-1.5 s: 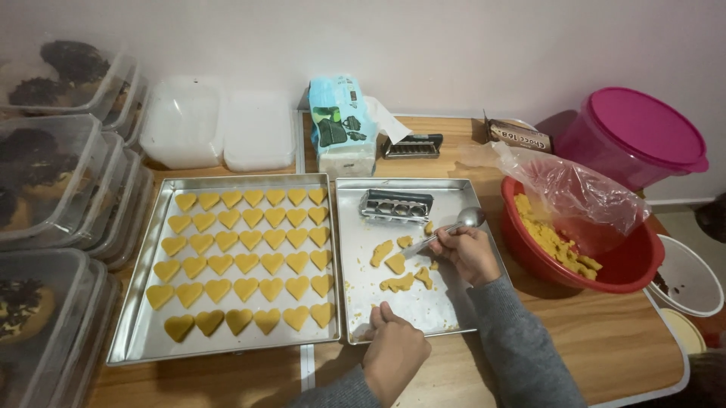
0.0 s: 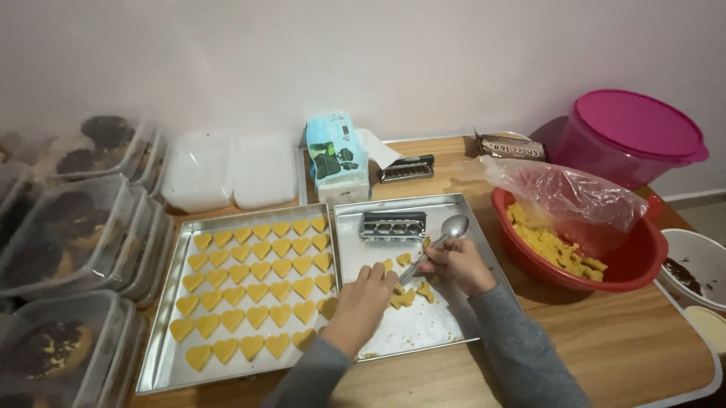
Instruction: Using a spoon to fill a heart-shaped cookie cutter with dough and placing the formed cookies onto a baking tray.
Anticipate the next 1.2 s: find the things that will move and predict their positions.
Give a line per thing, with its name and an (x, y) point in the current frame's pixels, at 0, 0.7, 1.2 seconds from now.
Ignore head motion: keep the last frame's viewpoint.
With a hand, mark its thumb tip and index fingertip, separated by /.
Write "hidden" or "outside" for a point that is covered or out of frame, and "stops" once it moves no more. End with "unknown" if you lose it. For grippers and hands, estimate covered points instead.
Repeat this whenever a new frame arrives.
metal spoon: (436, 245) (440, 247) (409, 277)
heart-shaped dough piece: (394, 284) (382, 273) (384, 280)
left hand: (370, 296)/(390, 278) (379, 282)/(374, 274) (376, 290)/(376, 285)
right hand: (429, 250)/(425, 252) (426, 245)/(422, 252) (384, 290)/(384, 288)

